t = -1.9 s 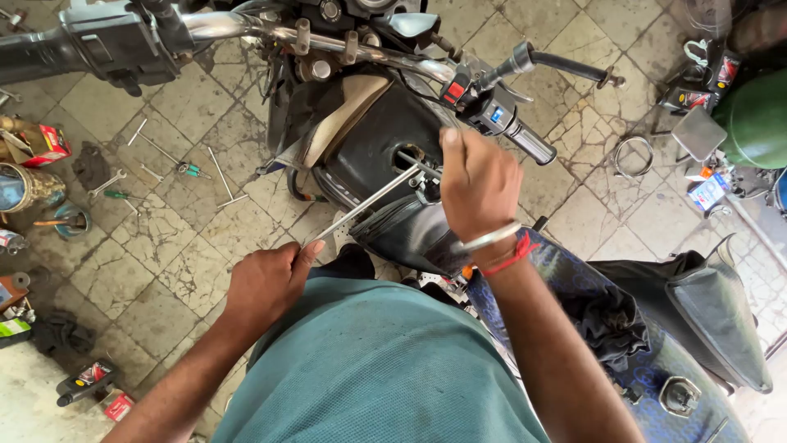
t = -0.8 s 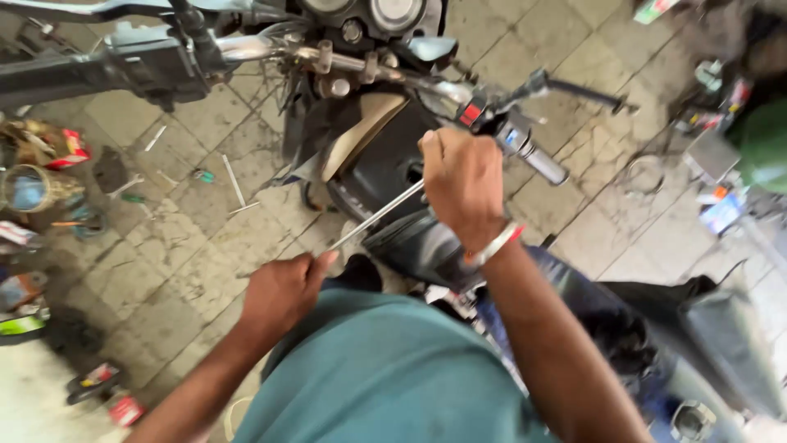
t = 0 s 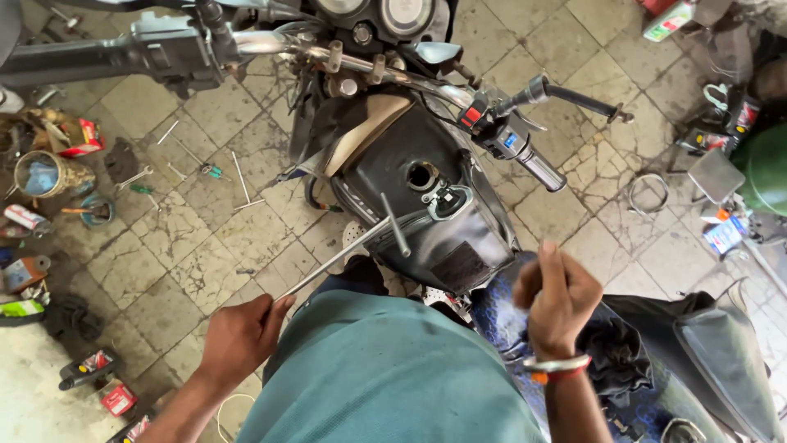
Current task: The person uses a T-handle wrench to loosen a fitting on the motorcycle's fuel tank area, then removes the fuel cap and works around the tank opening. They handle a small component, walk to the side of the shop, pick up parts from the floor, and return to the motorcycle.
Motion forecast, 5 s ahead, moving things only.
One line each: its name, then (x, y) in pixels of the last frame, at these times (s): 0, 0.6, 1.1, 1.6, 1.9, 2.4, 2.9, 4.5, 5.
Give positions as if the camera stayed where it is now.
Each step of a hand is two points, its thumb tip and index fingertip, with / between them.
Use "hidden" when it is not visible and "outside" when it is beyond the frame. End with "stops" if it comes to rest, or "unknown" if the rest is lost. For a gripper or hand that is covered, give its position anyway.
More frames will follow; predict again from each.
steel T-handle wrench: (338, 257) (251, 272) (64, 308) (27, 319) (27, 278) (25, 203) (19, 127) (45, 68) (143, 47)
left hand: (290, 301)/(265, 325) (194, 309)/(176, 322) (13, 361)/outside outside outside (11, 248)/(26, 275) (19, 161)/(33, 183) (53, 39)/(82, 28) (135, 3)/outside
right hand: (551, 245)/(524, 275) (383, 296)/(392, 337) (67, 259)/(100, 281) (158, 184)/(182, 203) (247, 191)/(261, 206) (217, 103)/(240, 122) (169, 48)/(194, 56) (56, 38)/(64, 25) (3, 111)/(9, 103)

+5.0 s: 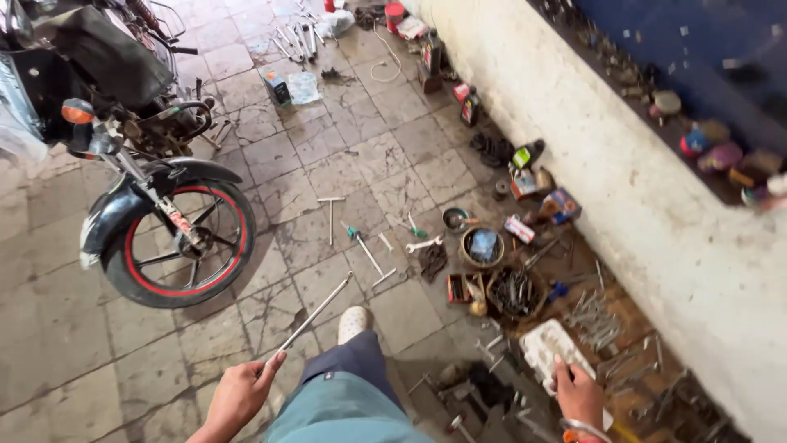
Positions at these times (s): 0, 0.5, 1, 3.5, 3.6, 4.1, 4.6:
steel T-handle wrench: (315, 315) (322, 181) (378, 33) (334, 17) outside outside outside
metal ball-peen hammer: (305, 39) (305, 39) (305, 39) outside outside outside outside
left hand: (284, 356)/(264, 386) (298, 210)/(283, 242) (370, 50)/(366, 80) outside/(387, 12) outside outside outside

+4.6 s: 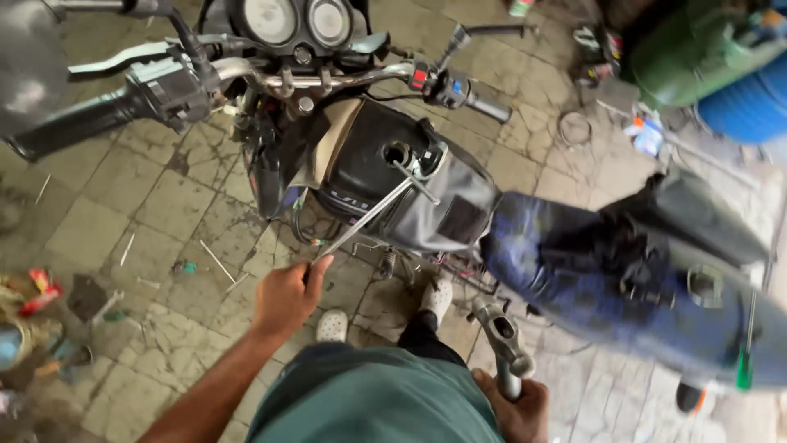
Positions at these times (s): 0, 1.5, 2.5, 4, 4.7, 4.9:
steel T-handle wrench: (364, 220) (362, 203) stops
metal ball-peen hammer: (507, 363) (509, 189) (477, 183) (479, 182) (478, 183) (475, 177)
left hand: (326, 259)/(306, 281) (333, 243)/(316, 271) stops
right hand: (481, 373)/(487, 386) (483, 252)/(498, 268) (464, 236)/(479, 248) stops

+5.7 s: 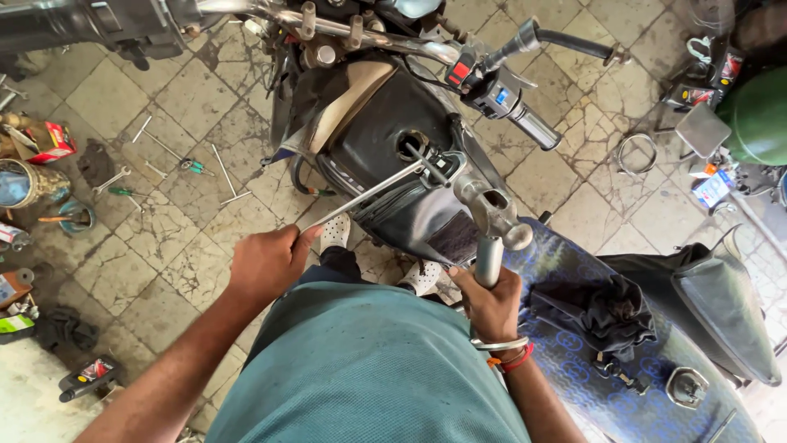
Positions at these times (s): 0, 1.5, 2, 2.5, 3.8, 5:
metal ball-peen hammer: (491, 242) (478, 260) (481, 256) (481, 225) (480, 246) (483, 246)
right hand: (454, 269)/(465, 289) (453, 290)/(464, 300) (456, 284)/(465, 294) (456, 266)/(467, 282) (449, 275)/(460, 288) (454, 272)/(462, 282)

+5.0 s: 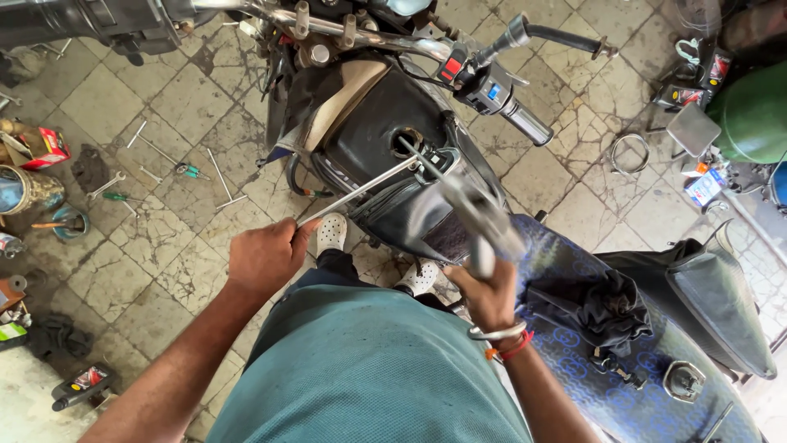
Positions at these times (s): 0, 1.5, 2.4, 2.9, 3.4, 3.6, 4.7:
metal ball-peen hammer: (482, 242) (461, 217) (498, 253) (522, 268) (491, 239) (497, 249) (498, 239)
right hand: (453, 269)/(461, 278) (439, 261)/(447, 268) (457, 279)/(469, 293) (467, 274)/(476, 289) (454, 271)/(465, 282) (459, 275)/(471, 289) (455, 269)/(463, 279)

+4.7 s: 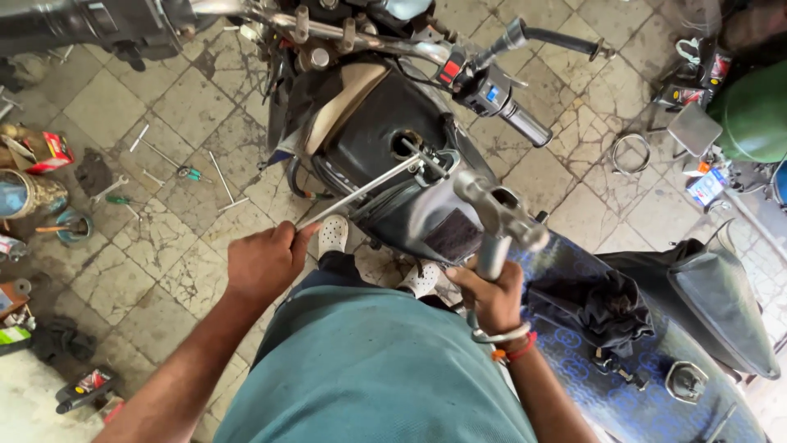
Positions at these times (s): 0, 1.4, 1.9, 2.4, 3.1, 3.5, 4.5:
steel T-handle wrench: (365, 188) (358, 191) (368, 203) (531, 274) (618, 296) (544, 251) (523, 272)
metal ball-peen hammer: (496, 241) (491, 234) (566, 271) (621, 348) (605, 407) (548, 309) (546, 273)
left hand: (316, 229)/(286, 250) (313, 222)/(283, 243) (315, 241)/(285, 266) (483, 269)/(451, 263) (558, 306)/(543, 304) (502, 282)/(489, 283) (508, 319)/(494, 311)
right hand: (452, 271)/(461, 282) (454, 265)/(463, 276) (501, 288)/(510, 297) (598, 357)/(606, 391) (577, 408)/(573, 422) (536, 322)/(551, 331) (529, 295)/(540, 306)

